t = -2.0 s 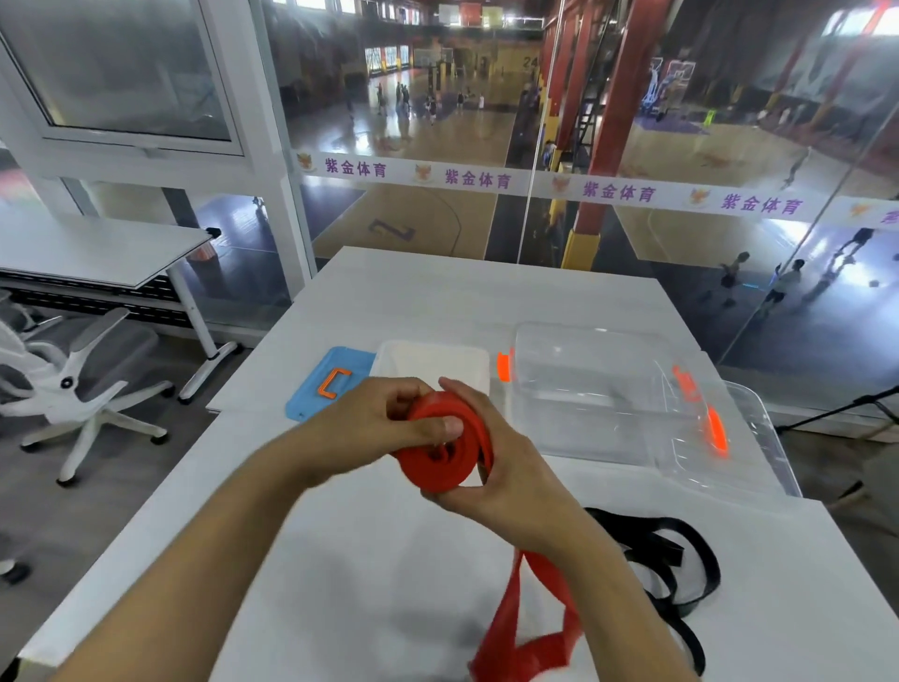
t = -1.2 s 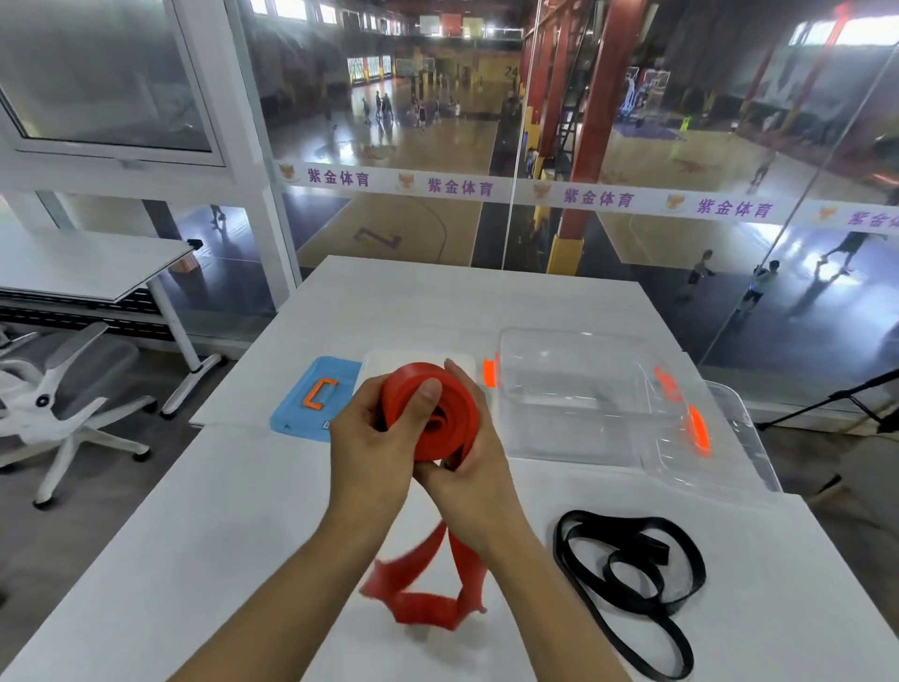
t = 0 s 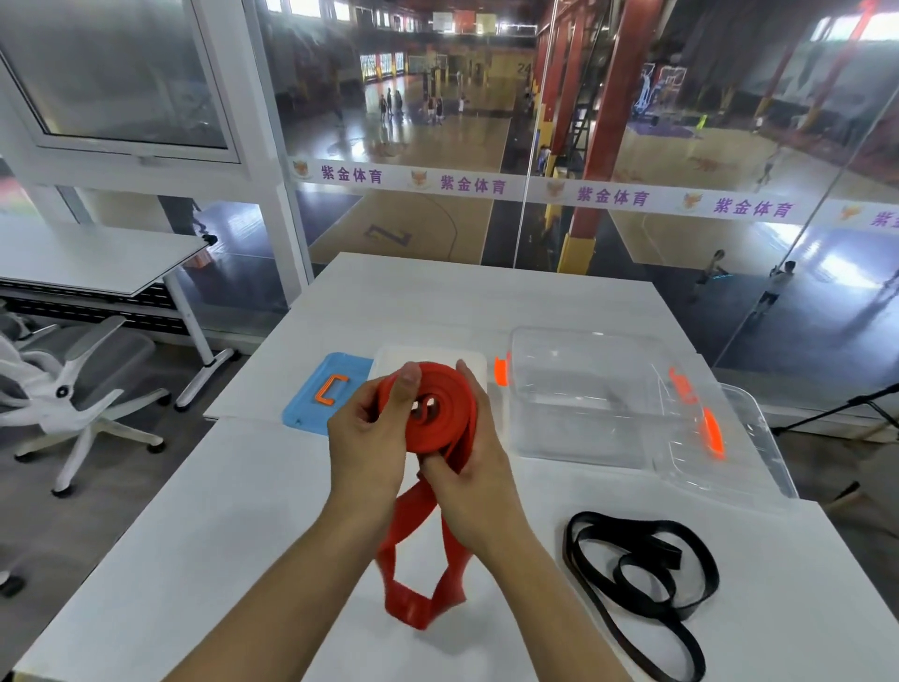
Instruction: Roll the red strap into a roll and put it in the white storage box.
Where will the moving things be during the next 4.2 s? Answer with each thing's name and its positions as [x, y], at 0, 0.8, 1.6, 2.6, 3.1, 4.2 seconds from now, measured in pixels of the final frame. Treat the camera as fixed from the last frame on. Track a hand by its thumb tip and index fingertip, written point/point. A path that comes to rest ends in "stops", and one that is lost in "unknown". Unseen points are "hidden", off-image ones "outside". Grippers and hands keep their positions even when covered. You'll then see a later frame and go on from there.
red strap: [433, 411] [438, 434] [415, 384] [400, 369] [384, 366] [428, 409]
left hand: [411, 368]/[420, 377] [450, 398]/[437, 404] [395, 349]/[377, 339] [387, 333]/[374, 320] [369, 328]/[363, 328] [436, 387]/[430, 364]
right hand: [434, 456]/[458, 365] [462, 451]/[445, 404] [428, 468]/[454, 433] [449, 462]/[464, 460] [478, 525]/[471, 510] [435, 446]/[447, 413]

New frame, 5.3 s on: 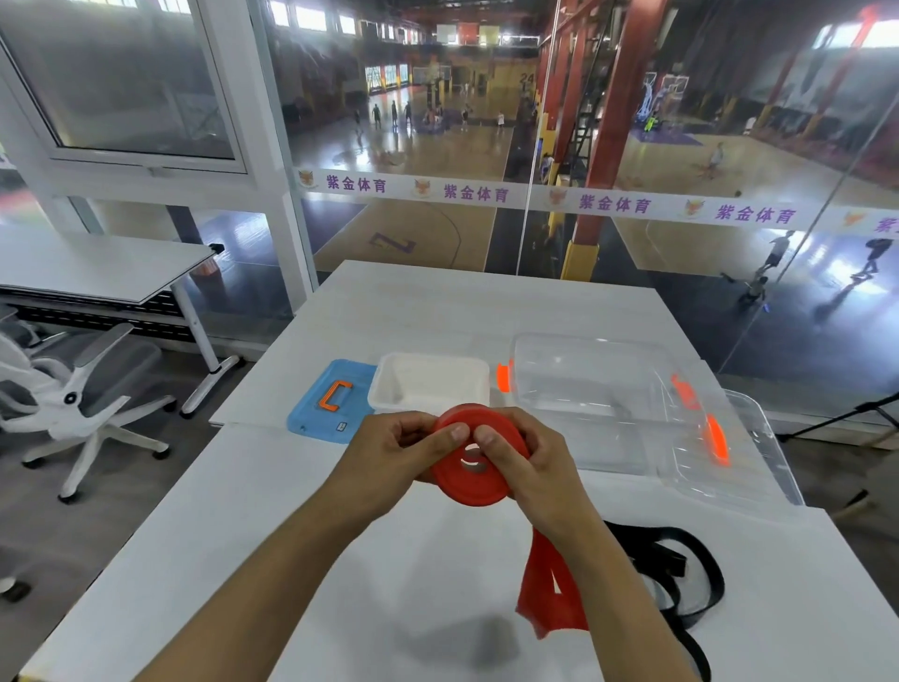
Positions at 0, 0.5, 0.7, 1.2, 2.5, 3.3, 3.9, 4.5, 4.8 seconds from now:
red strap: [476, 456] [466, 460] [457, 442] [454, 442] [460, 435] [442, 472] [439, 440] [393, 395] [402, 404]
left hand: [464, 426]/[465, 428] [462, 406]/[464, 436] [440, 391]/[454, 407] [419, 403]/[438, 407] [442, 407]/[446, 395] [465, 438]/[461, 422] [430, 391]/[429, 381] [361, 347]/[364, 345] [376, 354]/[377, 354]
right hand: [474, 423]/[472, 416] [495, 396]/[463, 425] [497, 403]/[470, 434] [486, 427]/[468, 424] [447, 441]/[467, 411] [431, 486]/[461, 454] [468, 484]/[474, 462] [507, 494]/[516, 479] [554, 472]/[547, 435]

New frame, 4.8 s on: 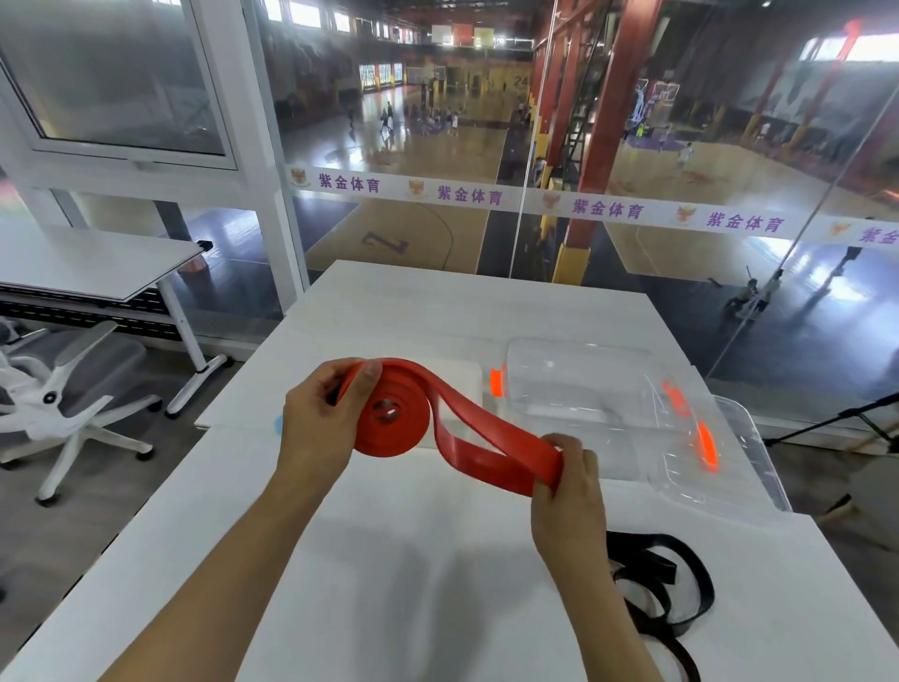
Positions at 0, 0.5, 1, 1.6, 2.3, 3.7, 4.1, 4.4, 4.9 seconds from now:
red strap: [395, 411] [425, 433] [438, 444] [438, 494] [440, 441] [507, 499] [475, 470] [440, 421] [407, 397]
left hand: [369, 361]/[370, 360] [423, 392]/[416, 366] [438, 401]/[430, 380] [453, 455]/[453, 445] [410, 390]/[427, 394] [498, 476]/[489, 467] [465, 447]/[462, 443] [431, 402]/[428, 404] [399, 385]/[396, 394]
right hand: [548, 481]/[541, 443] [464, 484]/[488, 416] [445, 428]/[452, 443] [432, 482]/[460, 476] [464, 438]/[456, 451] [539, 455]/[518, 458] [504, 432]/[493, 436] [475, 394]/[469, 400] [408, 392]/[421, 383]

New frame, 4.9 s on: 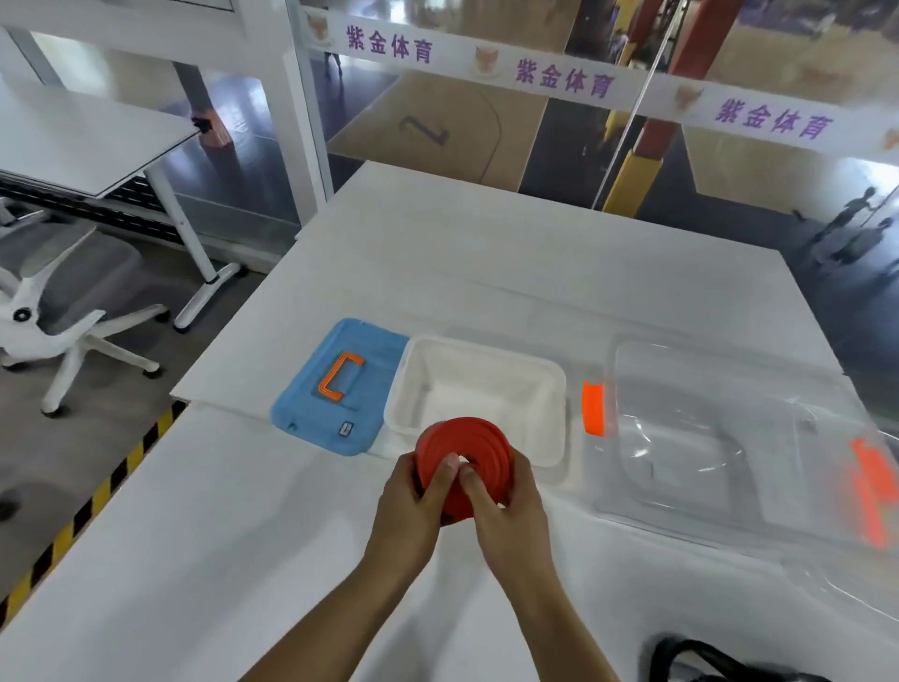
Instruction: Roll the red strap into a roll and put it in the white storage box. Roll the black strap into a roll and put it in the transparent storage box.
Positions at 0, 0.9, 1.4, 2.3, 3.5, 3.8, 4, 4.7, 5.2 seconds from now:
red strap: [464, 461] [468, 403] [467, 408] [493, 423] stops
black strap: [723, 664] [723, 664] [723, 664] [723, 664] [723, 664] [723, 664] outside outside [843, 622]
left hand: [454, 450]/[444, 448] [457, 405]/[437, 398] [448, 401]/[443, 398] [529, 485]/[535, 457] outside outside outside outside outside
right hand: [467, 460]/[488, 435] [464, 399]/[482, 402] [469, 401]/[493, 392] [566, 481]/[570, 443] outside outside outside outside unknown

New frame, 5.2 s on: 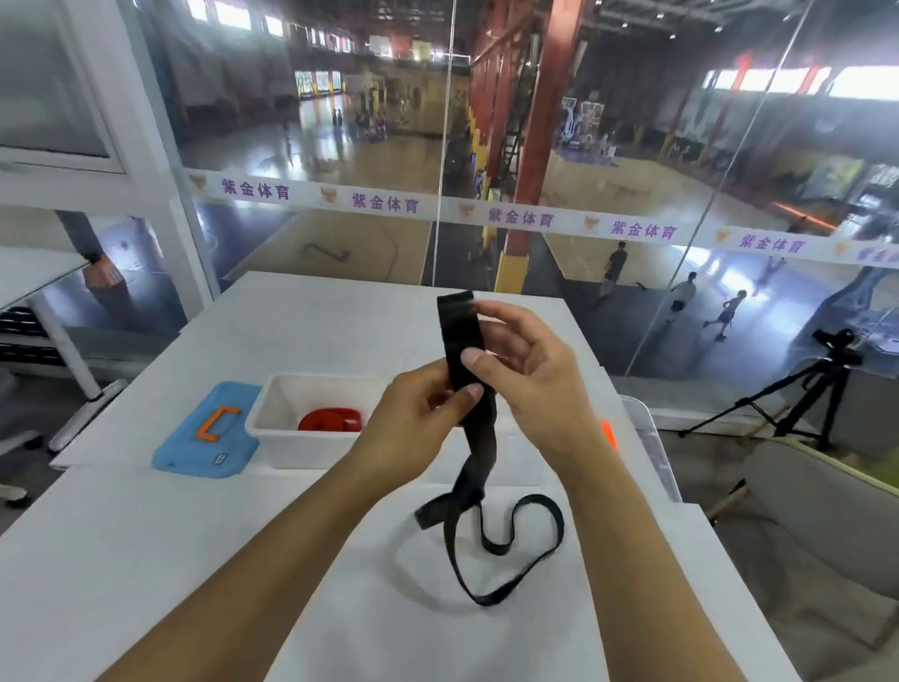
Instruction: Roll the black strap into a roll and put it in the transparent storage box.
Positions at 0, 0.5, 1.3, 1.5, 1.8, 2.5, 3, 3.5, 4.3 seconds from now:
black strap: [478, 436] [439, 381] [416, 362] [406, 393] [408, 425] [404, 434] [407, 457] [404, 474] [408, 452]
left hand: [470, 383]/[485, 372] [427, 309]/[427, 298] [392, 315]/[375, 284] [386, 357]/[368, 318] [383, 418]/[395, 378] [391, 429]/[401, 414] [390, 449]/[405, 428] [387, 487]/[393, 459] [400, 453]/[402, 453]
right hand: [472, 355]/[474, 312] [413, 398]/[416, 378] [412, 367]/[400, 358] [404, 407]/[392, 390] [402, 438]/[386, 416] [403, 443]/[411, 422] [410, 462]/[411, 460] [410, 466]/[412, 483] [413, 433]/[402, 452]

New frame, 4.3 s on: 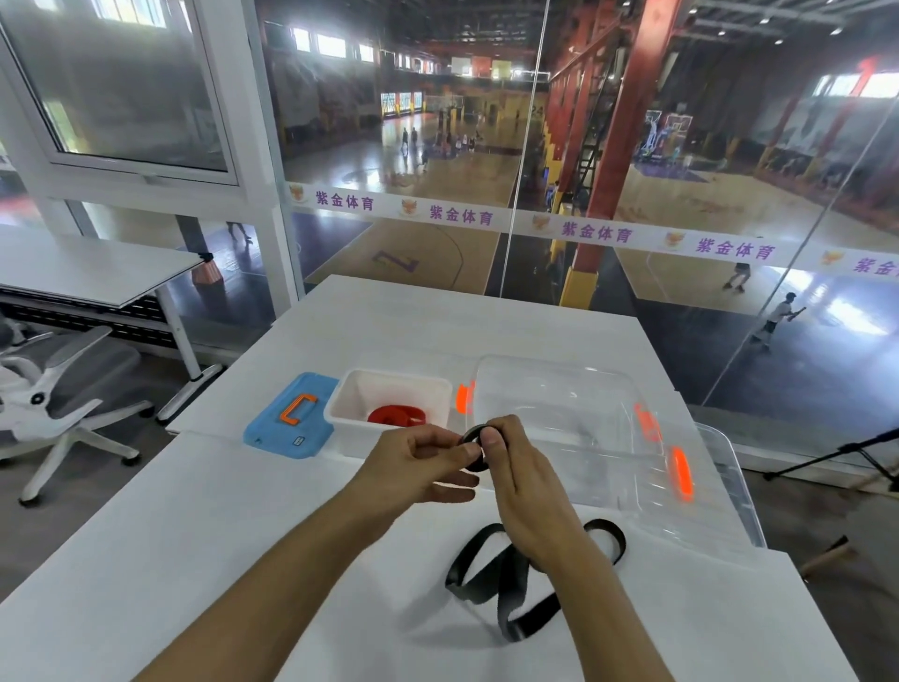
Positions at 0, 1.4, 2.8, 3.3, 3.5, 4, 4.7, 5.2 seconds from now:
black strap: [478, 450] [482, 461] [500, 449] [513, 424] [513, 414] [521, 391] [522, 398] [521, 414]
left hand: [476, 447]/[476, 448] [480, 449]/[487, 437] [486, 446]/[498, 432] [499, 425]/[506, 405] [499, 421]/[506, 402] [510, 389]/[515, 366] [518, 396]/[514, 378] [513, 397]/[522, 383]
right hand: [490, 430]/[477, 447] [494, 445]/[482, 467] [500, 440]/[497, 453] [529, 418]/[505, 424] [528, 404]/[511, 417] [523, 374]/[517, 395] [541, 395]/[512, 390] [525, 401]/[514, 411]

